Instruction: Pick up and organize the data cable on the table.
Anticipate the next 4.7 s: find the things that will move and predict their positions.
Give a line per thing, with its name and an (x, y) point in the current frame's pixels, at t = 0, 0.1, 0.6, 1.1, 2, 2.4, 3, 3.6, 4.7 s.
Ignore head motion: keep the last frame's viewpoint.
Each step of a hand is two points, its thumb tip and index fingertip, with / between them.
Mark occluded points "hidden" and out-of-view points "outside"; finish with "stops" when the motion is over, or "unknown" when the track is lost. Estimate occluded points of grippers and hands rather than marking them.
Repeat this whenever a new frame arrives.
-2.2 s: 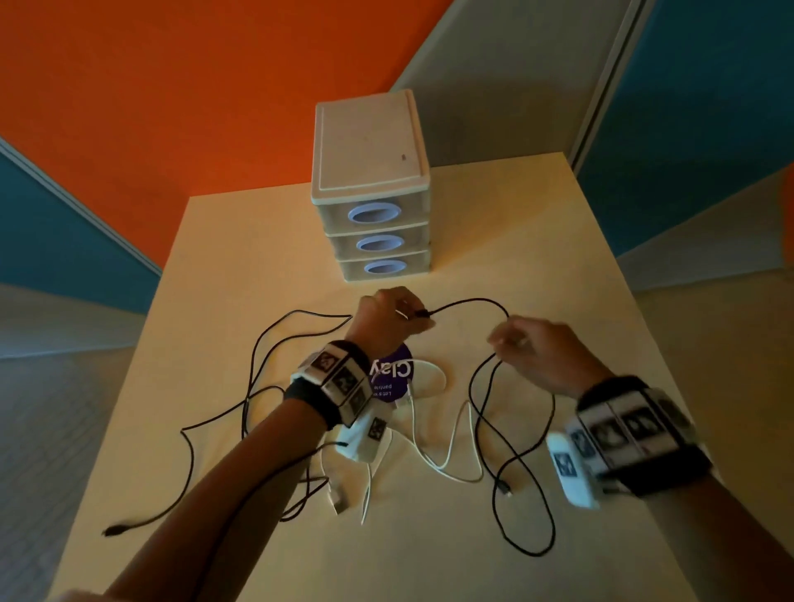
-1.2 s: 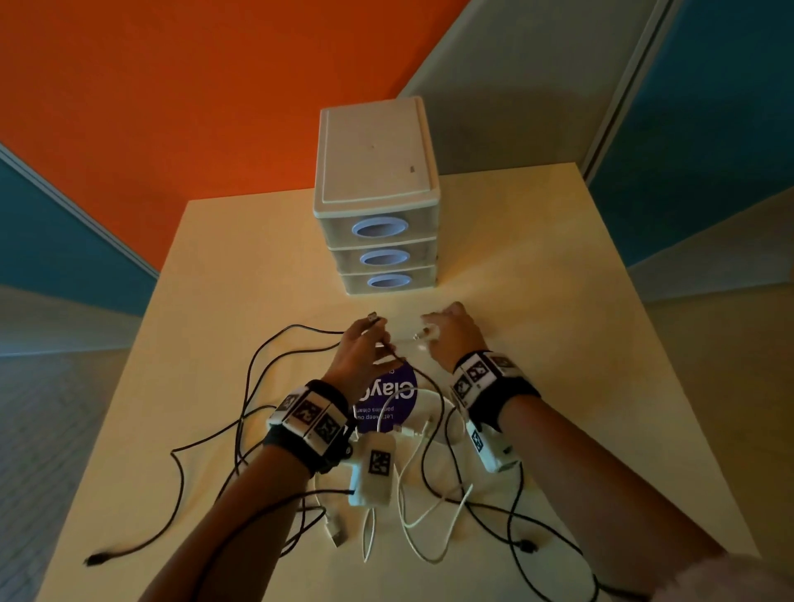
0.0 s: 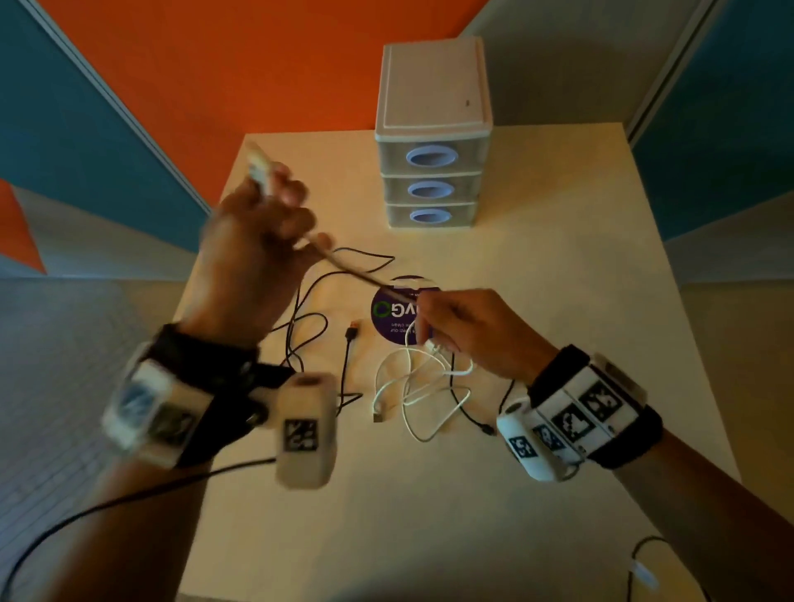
bunch of black and white data cables: (391, 310) (371, 350) (343, 451) (366, 449) (389, 408) (389, 378) (336, 333) (324, 424) (345, 409)
right hand: (420, 294)/(423, 343) (416, 334)/(421, 389) (419, 508)/(437, 550) (428, 344)/(414, 334) (386, 325)/(394, 314) (392, 274)/(415, 274) (339, 329)/(351, 370) (428, 405)/(449, 413) (314, 339)/(323, 320)

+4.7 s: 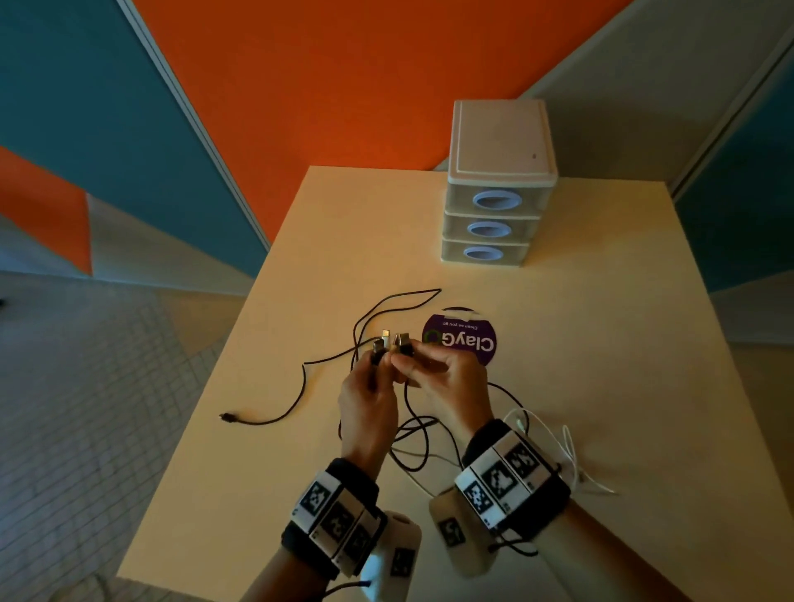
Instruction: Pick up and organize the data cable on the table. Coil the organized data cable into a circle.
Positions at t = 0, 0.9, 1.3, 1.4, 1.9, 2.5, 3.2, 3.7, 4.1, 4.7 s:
bunch of black and white data cables: (412, 428) (451, 410) (470, 401) (463, 402) (453, 380) (421, 345) (415, 353) (426, 368) (426, 345) (460, 327)
left hand: (385, 352)/(403, 358) (447, 349)/(452, 366) (466, 321)/(493, 326) (449, 303)/(473, 317) (411, 273)/(425, 283) (227, 200)/(223, 201) (128, 198)/(132, 210) (312, 227)/(334, 235) (330, 277)/(320, 278) (408, 320)/(419, 264)
right hand: (391, 357)/(396, 341) (456, 344)/(448, 329) (472, 311)/(455, 300) (459, 322)/(467, 287) (437, 378)/(453, 388) (500, 408)/(506, 410) (545, 402)/(556, 388) (454, 388)/(491, 267) (430, 349)/(424, 380) (460, 307)/(490, 345)

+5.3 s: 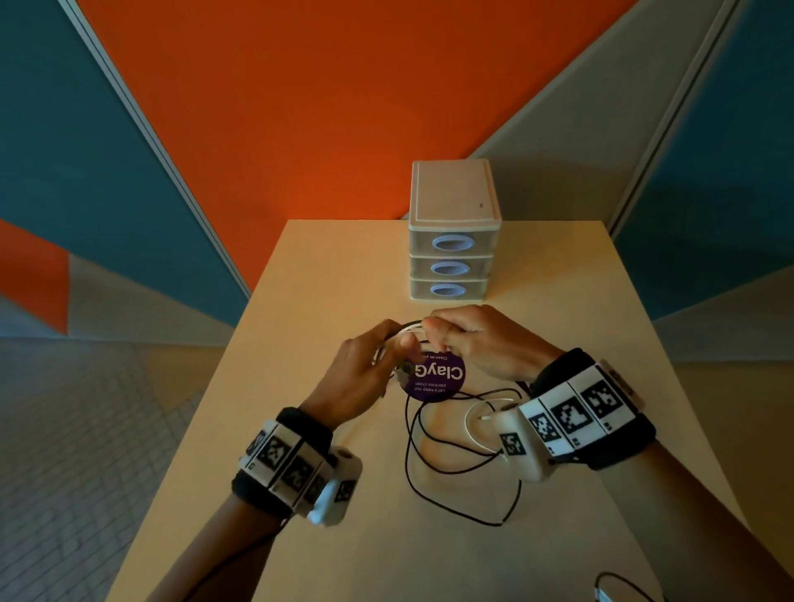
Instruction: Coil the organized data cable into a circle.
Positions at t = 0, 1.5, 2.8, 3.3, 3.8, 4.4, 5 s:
bunch of black and white data cables: (416, 341) (388, 325) (411, 354) (386, 339) (321, 302) (369, 327) (407, 340)
left hand: (418, 333)/(419, 345) (387, 274)/(399, 298) (447, 360)/(439, 366) (393, 314)/(385, 338) (303, 262)/(302, 286) (372, 284)/(362, 313) (413, 312)/(411, 352)
right hand: (422, 317)/(443, 351) (392, 355)/(395, 375) (412, 329)/(414, 332) (448, 365)/(452, 365) (470, 373)/(485, 408) (417, 411)/(435, 319) (437, 312)/(414, 349)

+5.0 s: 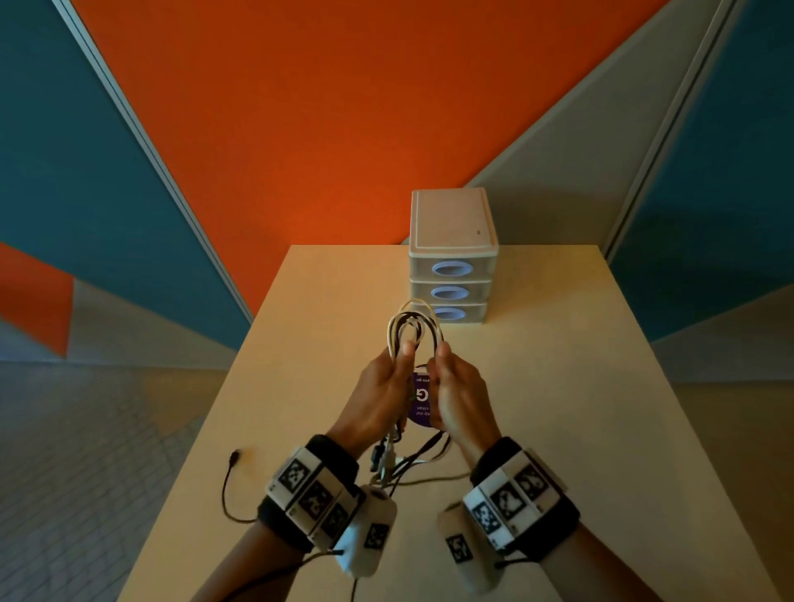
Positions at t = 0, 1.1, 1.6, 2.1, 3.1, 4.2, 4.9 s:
bunch of black and white data cables: (409, 366) (335, 325) (366, 333) (336, 328) (400, 386) (380, 368) (369, 358)
left hand: (415, 338)/(414, 378) (321, 265)/(334, 298) (361, 273)/(369, 313) (318, 263)/(332, 298) (441, 335)/(412, 382) (393, 337)/(389, 355) (376, 315)/(386, 339)
right hand: (439, 338)/(416, 375) (439, 442)/(429, 447) (368, 450)/(356, 434) (398, 449)/(392, 439) (411, 422)/(411, 418) (487, 339)/(479, 368) (408, 379)/(412, 396)

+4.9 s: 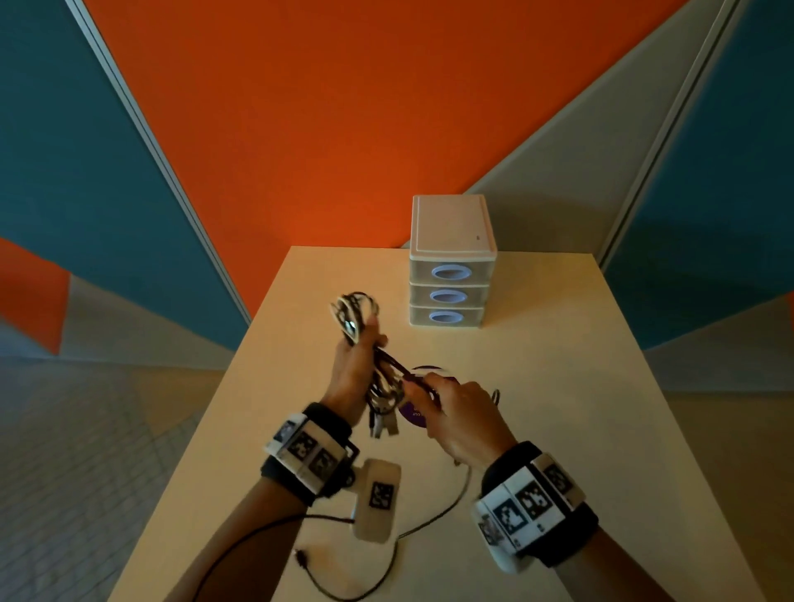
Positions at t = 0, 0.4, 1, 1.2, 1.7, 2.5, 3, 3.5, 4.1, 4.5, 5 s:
bunch of black and white data cables: (370, 356) (328, 333) (308, 320) (277, 310) (293, 312) (319, 316) (399, 380) (382, 375) (401, 365) (375, 349) (379, 349)
left hand: (378, 315)/(387, 339) (329, 293)/(336, 311) (303, 281)/(311, 299) (268, 274)/(276, 283) (285, 269)/(292, 284) (332, 277)/(333, 294) (432, 347)/(419, 378) (408, 349)/(400, 365) (425, 329)/(418, 354) (394, 308)/(389, 330) (399, 314)/(394, 336)
right hand: (408, 377)/(412, 395) (437, 423)/(442, 440) (462, 419)/(458, 408) (511, 424)/(499, 414) (493, 429)/(484, 419) (439, 420)/(432, 419) (447, 316)/(442, 321) (474, 330)/(472, 359) (416, 362)/(432, 342) (457, 374)/(431, 384) (467, 372)/(451, 361)

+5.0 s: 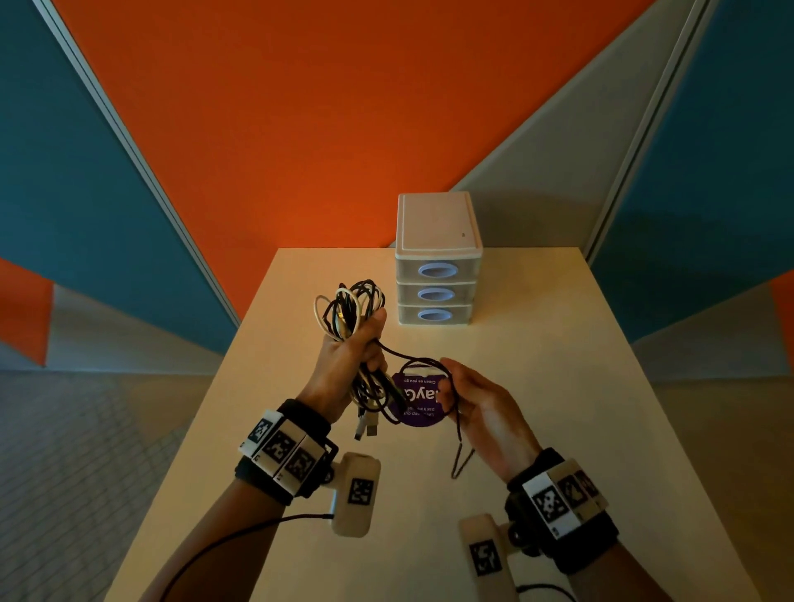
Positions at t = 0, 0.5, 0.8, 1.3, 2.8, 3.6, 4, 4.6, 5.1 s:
bunch of black and white data cables: (363, 350) (350, 343) (356, 352) (350, 366) (306, 341) (389, 378) (377, 374) (364, 365) (370, 367)
left hand: (383, 314)/(378, 336) (353, 301)/(349, 328) (363, 306)/(359, 331) (369, 332)/(362, 353) (323, 309)/(326, 318) (428, 355)/(414, 363) (416, 356)/(412, 363) (396, 341)/(384, 349) (401, 340)/(389, 352)
right hand: (453, 370)/(437, 359) (419, 391)/(411, 395) (403, 418)/(394, 409) (484, 342)/(476, 362) (497, 365)/(482, 354) (466, 350)/(439, 335) (448, 362)/(442, 365) (473, 374)/(473, 374) (429, 377)/(437, 349)

